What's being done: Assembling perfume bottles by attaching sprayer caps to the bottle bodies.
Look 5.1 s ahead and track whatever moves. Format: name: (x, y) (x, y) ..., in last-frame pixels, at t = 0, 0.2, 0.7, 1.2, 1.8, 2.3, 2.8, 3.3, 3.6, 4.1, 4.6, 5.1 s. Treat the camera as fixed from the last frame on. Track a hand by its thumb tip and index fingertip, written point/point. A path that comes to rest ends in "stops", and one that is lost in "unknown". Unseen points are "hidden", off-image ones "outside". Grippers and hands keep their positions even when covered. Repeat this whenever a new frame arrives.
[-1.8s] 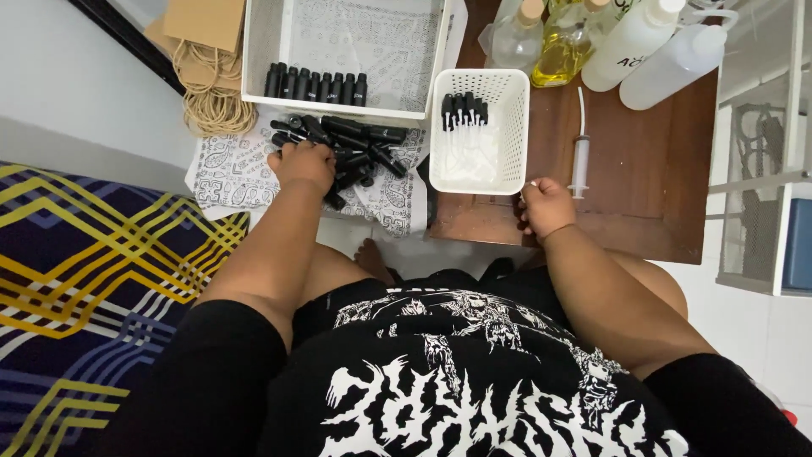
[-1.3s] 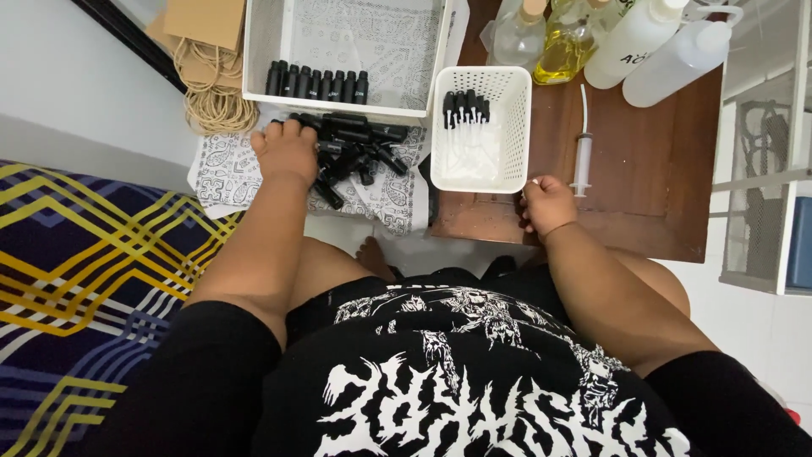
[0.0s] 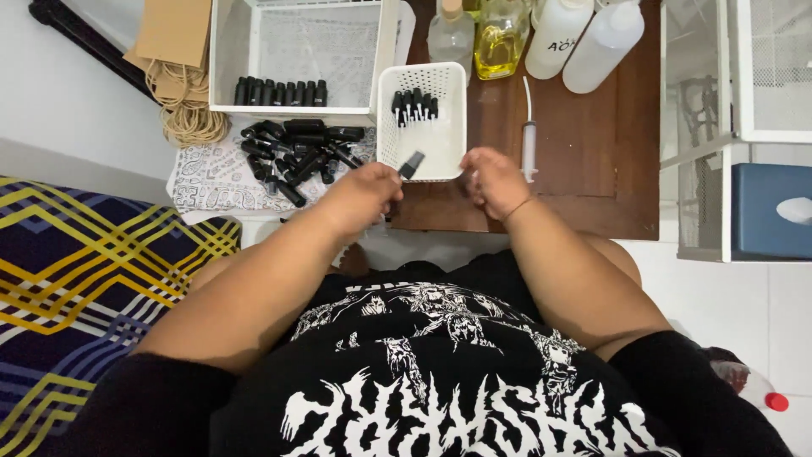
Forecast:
black sprayer head with dip tube: (407, 170) (430, 192) (440, 192) (419, 179) (396, 164) (406, 175) (406, 169) (413, 177) stops
small clear plastic cap: (416, 159) (441, 186) hidden hidden (459, 163) (437, 186) (422, 179) (426, 193) (427, 191) (425, 190) stops
twisted white tissue: hidden hidden hidden hidden (476, 185) (465, 183) (455, 181) (442, 185) (437, 190) (435, 191) (436, 191) (431, 195)
left hand: (396, 186)/(398, 188) (421, 200)/(420, 199) (448, 203)/(440, 183) (450, 211)/(432, 227) (415, 187)/(411, 171) (440, 196)/(421, 180) (428, 184)/(418, 174) (431, 203)/(425, 190) (432, 201)/(425, 188) (429, 199)/(425, 187) (427, 198)/(422, 188) (428, 203)/(421, 192)
right hand: (476, 158)/(464, 164) (446, 189)/(442, 206) (435, 182)/(440, 205) (435, 195)/(443, 218) (465, 163)/(455, 156) (445, 187)/(424, 171) (454, 191)/(453, 170) (439, 190)/(440, 175) (438, 192)/(439, 181) (439, 192)/(441, 168) (442, 191)/(436, 185) (438, 200)/(435, 191)

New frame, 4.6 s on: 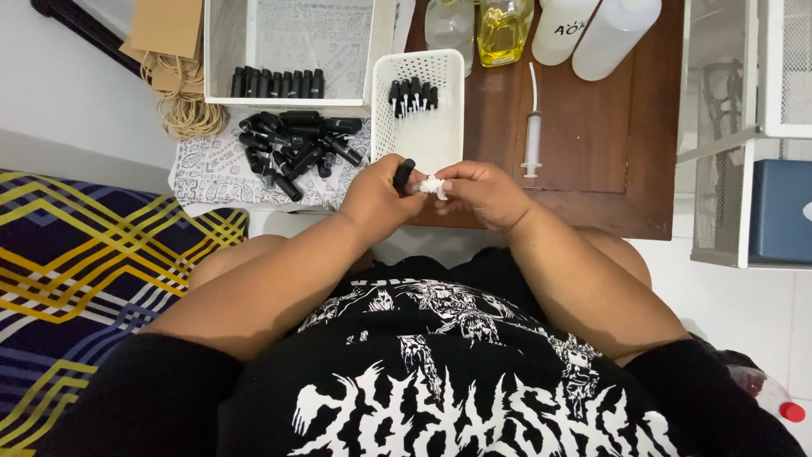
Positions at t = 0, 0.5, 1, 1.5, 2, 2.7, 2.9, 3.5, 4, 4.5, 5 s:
black sprayer head with dip tube: (403, 175) (404, 178) (403, 176) (400, 168) (395, 165) (421, 179) (390, 149) (404, 174) (389, 155) (394, 161) (380, 152)
small clear plastic cap: (419, 187) (417, 192) (420, 191) (418, 184) (420, 186) (420, 171) (420, 167) (423, 181) (421, 169) (423, 177) (414, 164)
twisted white tissue: (434, 187) (427, 192) (430, 192) (429, 184) (430, 185) (440, 174) (438, 167) (430, 183) (437, 168) (431, 178) (447, 158)
left hand: (422, 196)/(417, 185) (424, 200)/(417, 188) (424, 202)/(414, 190) (427, 192)/(412, 182) (419, 184)/(411, 177) (430, 183)/(429, 166) (426, 172)/(407, 161) (422, 190)/(413, 179) (412, 175)/(403, 165) (421, 186)/(408, 173) (409, 177)/(396, 162)
right hand: (440, 187)/(434, 180) (435, 197)/(431, 188) (438, 193)/(436, 188) (437, 184)/(439, 179) (438, 184)/(433, 184) (440, 178)/(435, 175) (450, 167)/(444, 165) (437, 183)/(432, 181) (448, 168)/(444, 166) (442, 179)/(434, 176) (458, 158)/(456, 155)

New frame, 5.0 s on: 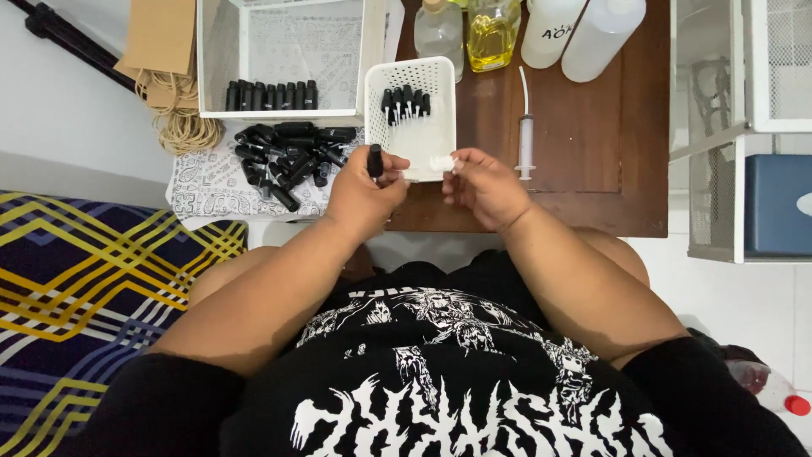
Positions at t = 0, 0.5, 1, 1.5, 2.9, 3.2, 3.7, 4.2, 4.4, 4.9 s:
black sprayer head with dip tube: (374, 161) (412, 181) (453, 171) (500, 132) (520, 124) (527, 124) stops
small clear plastic cap: (409, 171) (431, 213) (427, 225) (385, 229) (243, 290) stops
twisted white tissue: (441, 164) (477, 185) (467, 196) (502, 166) (518, 151) stops
left hand: (404, 184)/(391, 170) (425, 210)/(427, 188) (422, 220)/(447, 210) (383, 225)/(403, 215) (239, 286)/(255, 279) stops
right hand: (452, 164)/(450, 161) (471, 176)/(469, 158) (460, 158)/(453, 159) (511, 120)/(497, 116) (541, 113)/(525, 113) (544, 113)/(538, 113) (544, 116)/(530, 116) stops

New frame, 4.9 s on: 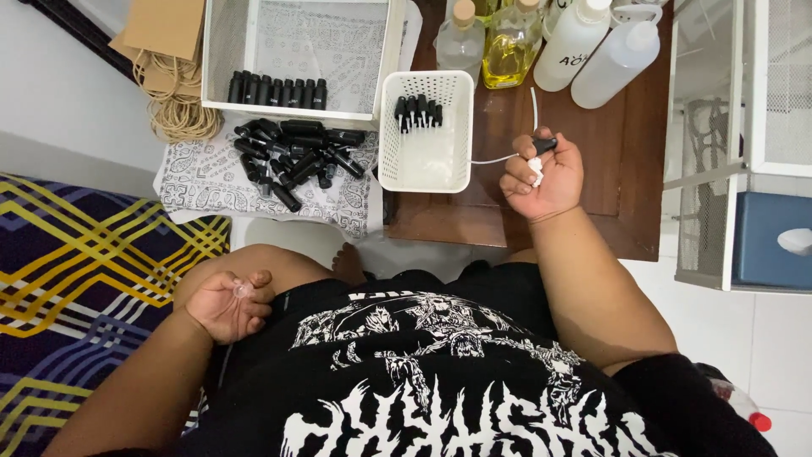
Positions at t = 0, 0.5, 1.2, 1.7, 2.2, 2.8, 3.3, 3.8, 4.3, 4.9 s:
black sprayer head with dip tube: (543, 146) (545, 143) (553, 167) (518, 122) (428, 105) (436, 110) stops
small clear plastic cap: (244, 289) (247, 294) (331, 239) (352, 220) (360, 219) (369, 217) hidden hidden hidden hidden
twisted white tissue: (535, 170) (536, 171) (541, 194) (506, 155) hidden hidden hidden hidden (515, 216) (503, 227)
left hand: (239, 285)/(255, 280) (244, 289)/(259, 283) (320, 235)/(331, 229) (348, 208)/(354, 217) (372, 217)/(378, 221) (374, 218)/(380, 219) (365, 208)/(384, 216) (376, 212)/(393, 219) (368, 219)/(371, 222) (322, 199)/(316, 192)
right hand: (560, 138)/(548, 135) (562, 137)/(551, 140) (569, 160)/(557, 162) (505, 131)/(501, 120) (407, 104)/(413, 115) (353, 224)/(352, 212) (449, 147)/(459, 136) (451, 96)/(467, 89) (513, 187)/(511, 189) (495, 195)/(495, 203)

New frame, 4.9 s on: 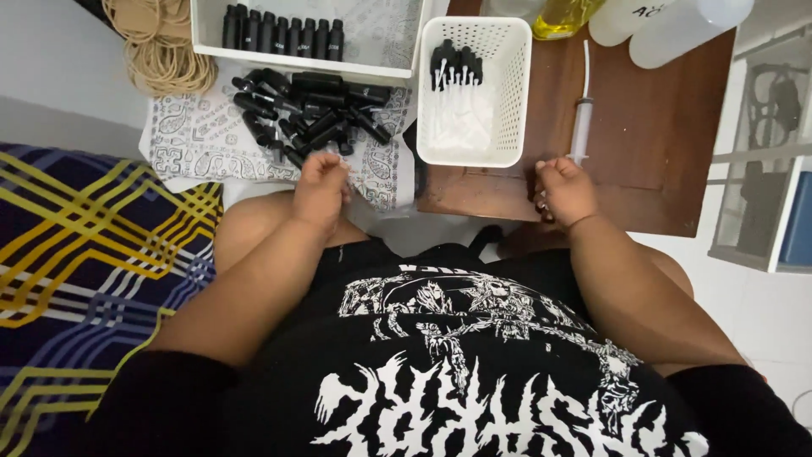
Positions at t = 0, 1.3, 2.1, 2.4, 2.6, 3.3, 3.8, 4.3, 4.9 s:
twisted white tissue: (542, 203) hidden (557, 197) (572, 199) (582, 201) (626, 207) (562, 210) (548, 214) (548, 214)
black sprayer head with dip tube: hidden (295, 130) (368, 203) (404, 239) (416, 229) (411, 193) (388, 165) (406, 168) (421, 161)
small clear plastic cap: hidden hidden hidden hidden hidden hidden (567, 179) (548, 184) (546, 184)
left hand: (345, 170)/(338, 162) (279, 125)/(283, 122) (337, 144)/(345, 105) (428, 261)/(431, 210) (426, 253)/(428, 214) (406, 208)/(423, 194) (379, 173)/(410, 164) (391, 164)/(418, 158) (413, 154)/(431, 149)
right hand: (535, 168)/(535, 176) (541, 177)/(539, 177) (568, 152)/(546, 158) (411, 238)/(416, 235) (417, 220)/(437, 239) (653, 169)/(644, 170) (573, 170)/(555, 178) (550, 174)/(537, 186) (547, 174)/(536, 185)

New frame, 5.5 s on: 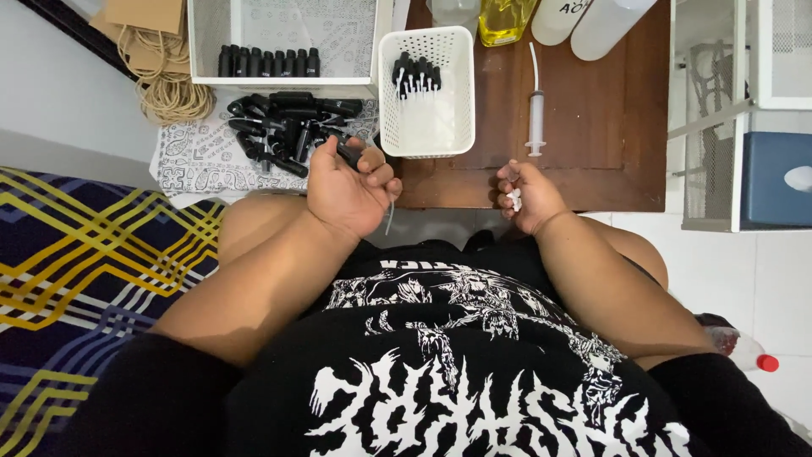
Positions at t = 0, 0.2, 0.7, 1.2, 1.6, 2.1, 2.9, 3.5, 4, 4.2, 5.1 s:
twisted white tissue: (515, 199) (515, 200) (514, 199) (514, 199) (512, 198) (516, 205) (443, 169) (375, 136) (363, 153) (379, 156) (385, 162)
small clear plastic cap: (510, 171) (510, 172) (506, 171) (501, 172) (496, 171) (507, 180) (373, 172) (370, 156) (369, 166) (374, 167) (379, 172)
left hand: (335, 139)/(352, 148) (336, 139)/(346, 149) (333, 133)/(347, 143) (343, 135)/(358, 144) (351, 144)/(365, 152) (336, 141)/(349, 151) (367, 156)/(367, 165) (367, 146)/(358, 149) (368, 147)/(358, 150) (373, 154)/(362, 153) (379, 162)/(364, 157)
right hand: (508, 160)/(500, 172) (508, 160)/(500, 173) (508, 161)/(501, 173) (501, 166)/(498, 172) (496, 169)/(494, 166) (504, 177)/(500, 172) (379, 163)/(374, 159) (383, 139)/(379, 121) (360, 156)/(354, 140) (376, 158)/(377, 140) (379, 170)/(383, 167)

